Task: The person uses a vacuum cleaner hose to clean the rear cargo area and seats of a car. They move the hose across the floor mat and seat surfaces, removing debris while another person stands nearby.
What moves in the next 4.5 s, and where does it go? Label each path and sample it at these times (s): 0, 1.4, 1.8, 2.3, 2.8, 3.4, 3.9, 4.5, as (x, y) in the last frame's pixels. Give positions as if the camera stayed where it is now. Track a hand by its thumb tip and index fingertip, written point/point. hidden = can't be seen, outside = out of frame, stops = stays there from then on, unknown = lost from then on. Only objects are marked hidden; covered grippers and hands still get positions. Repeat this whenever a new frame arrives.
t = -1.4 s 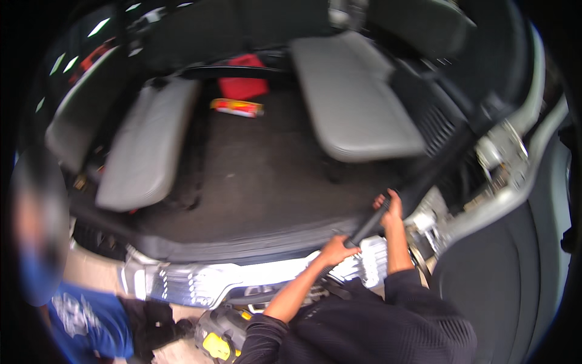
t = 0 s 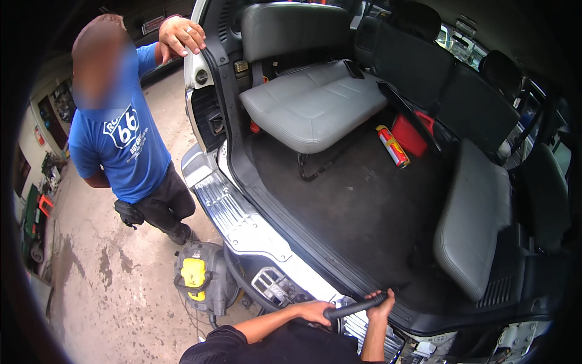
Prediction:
black vacuum hose with nozzle: (347, 310) (310, 289) (343, 302) (331, 293) (328, 280) (259, 250) (242, 269) (231, 257)
left hand: (328, 325)/(333, 314) (310, 308)/(299, 292) (338, 322)/(338, 294) (329, 310)/(327, 286) (330, 295)/(322, 278) (263, 258)/(253, 252) (243, 279)/(232, 272) (222, 269)/(215, 261)
right hand: (391, 288)/(381, 293) (318, 264)/(320, 261) (350, 280)/(360, 268) (338, 271)/(350, 258) (329, 262)/(345, 247) (322, 255)/(324, 243) (375, 276)/(383, 270) (372, 277)/(378, 272)

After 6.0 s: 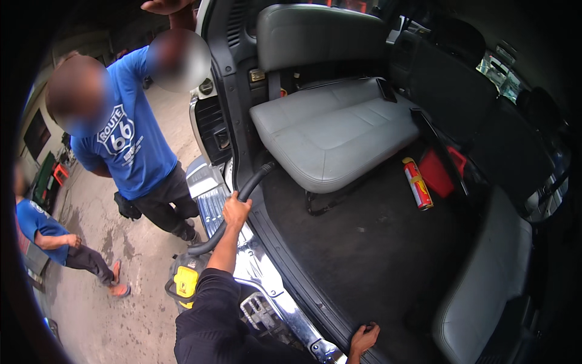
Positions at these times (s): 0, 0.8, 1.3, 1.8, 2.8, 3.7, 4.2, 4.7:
black vacuum hose with nozzle: (238, 202) (220, 190) (225, 208) (231, 263) (242, 211) (244, 199) (244, 199) (250, 212)
left hand: (249, 202)/(237, 194) (223, 203)/(211, 195) (224, 222)/(214, 212) (228, 277)/(220, 269) (240, 224)/(235, 221) (273, 180)/(270, 181) (277, 178)/(274, 178) (290, 186)/(280, 177)

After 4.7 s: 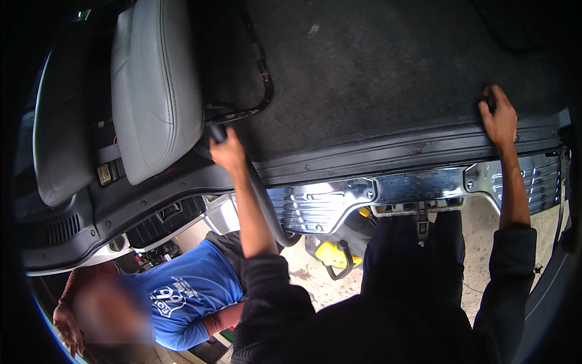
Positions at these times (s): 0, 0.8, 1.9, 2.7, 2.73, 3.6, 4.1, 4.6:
black vacuum hose with nozzle: (256, 187) (245, 187) (223, 195) (238, 198) (238, 201) (250, 201) (239, 205) (244, 195)
left hand: (228, 129)/(219, 137) (218, 139)/(209, 146) (197, 152)/(189, 160) (211, 162)/(203, 170) (213, 165)/(206, 172) (232, 171)/(229, 177) (230, 186)/(229, 188) (229, 164)/(226, 168)

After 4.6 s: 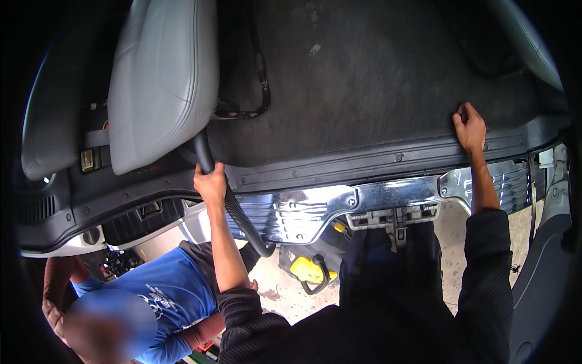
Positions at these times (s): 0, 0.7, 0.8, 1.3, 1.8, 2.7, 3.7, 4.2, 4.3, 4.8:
black vacuum hose with nozzle: (229, 200) (232, 215) (234, 214) (266, 239) (267, 239) (249, 175) (439, 154) (432, 76) (412, 58) (391, 48)
left hand: (217, 167)/(212, 171) (248, 220)/(240, 223) (255, 232)/(246, 235) (280, 242)/(267, 243) (280, 241)/(269, 241) (259, 174)/(250, 179) (464, 212)/(433, 172) (327, 108)/(300, 106) (323, 114)/(297, 112) (325, 117)/(299, 115)
right hand: (457, 114)/(462, 112) (455, 111)/(460, 110) (455, 112)/(459, 111) (451, 113)/(454, 111) (449, 112)/(451, 110) (449, 112)/(451, 109) (436, 169)/(426, 122) (400, 14)/outside (372, 3)/outside (347, 5)/outside

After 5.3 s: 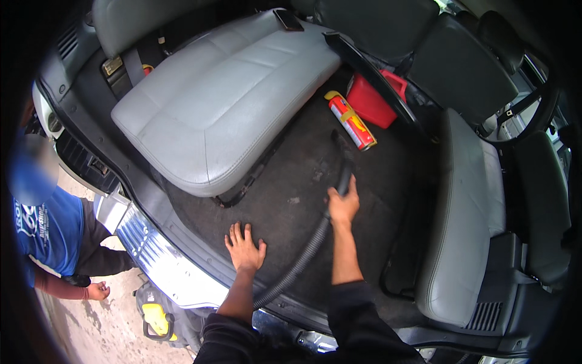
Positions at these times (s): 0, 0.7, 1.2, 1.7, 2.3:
black vacuum hose with nozzle: (322, 229) (315, 218) (320, 204) (319, 218) (301, 215)
right hand: (328, 188)/(348, 173) (322, 174)/(340, 153) (321, 162)/(337, 144) (316, 178)/(332, 156) (306, 175)/(324, 159)

